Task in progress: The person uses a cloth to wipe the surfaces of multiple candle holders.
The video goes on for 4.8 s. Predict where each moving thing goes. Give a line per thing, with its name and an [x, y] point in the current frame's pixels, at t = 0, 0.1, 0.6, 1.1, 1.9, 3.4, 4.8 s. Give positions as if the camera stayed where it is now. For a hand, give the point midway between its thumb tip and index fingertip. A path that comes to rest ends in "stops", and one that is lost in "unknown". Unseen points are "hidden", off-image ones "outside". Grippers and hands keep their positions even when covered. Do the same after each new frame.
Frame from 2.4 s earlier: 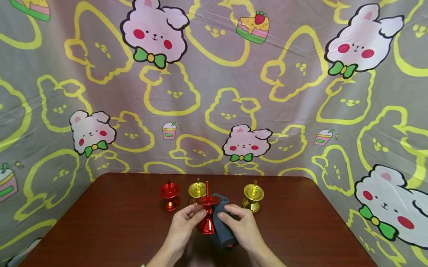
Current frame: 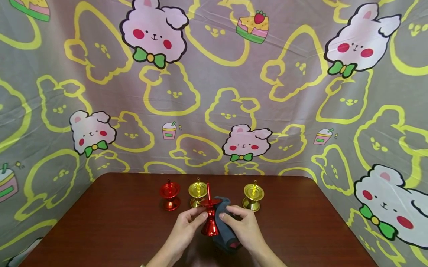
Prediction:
red candle holder: [210, 214] [209, 214] [209, 214] [213, 214] [229, 200] [229, 193] [229, 193]
dark gray cloth: [226, 226] [225, 227] [225, 225] [229, 227] [261, 228] [268, 229] [277, 233]
left hand: [208, 212] [210, 213] [210, 213] [214, 212] [229, 201] [244, 212] [255, 199]
right hand: [220, 211] [220, 212] [220, 211] [225, 213] [262, 212] [269, 214] [279, 220]

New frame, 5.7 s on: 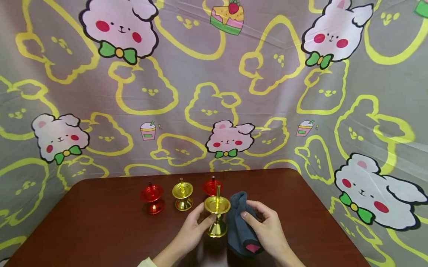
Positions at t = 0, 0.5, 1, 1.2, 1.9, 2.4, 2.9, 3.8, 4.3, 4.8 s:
gold candle holder: [217, 215] [203, 234] [201, 234] [200, 234] [203, 236] [205, 232] [204, 237] [203, 234] stops
dark gray cloth: [241, 225] [224, 225] [222, 234] [222, 237] [225, 242] [224, 241] [225, 241] [223, 242] stops
left hand: [218, 210] [207, 232] [204, 233] [205, 234] [208, 237] [210, 234] [209, 236] [206, 237] [207, 232] [201, 231]
right hand: [241, 209] [222, 208] [216, 216] [215, 219] [214, 227] [215, 223] stops

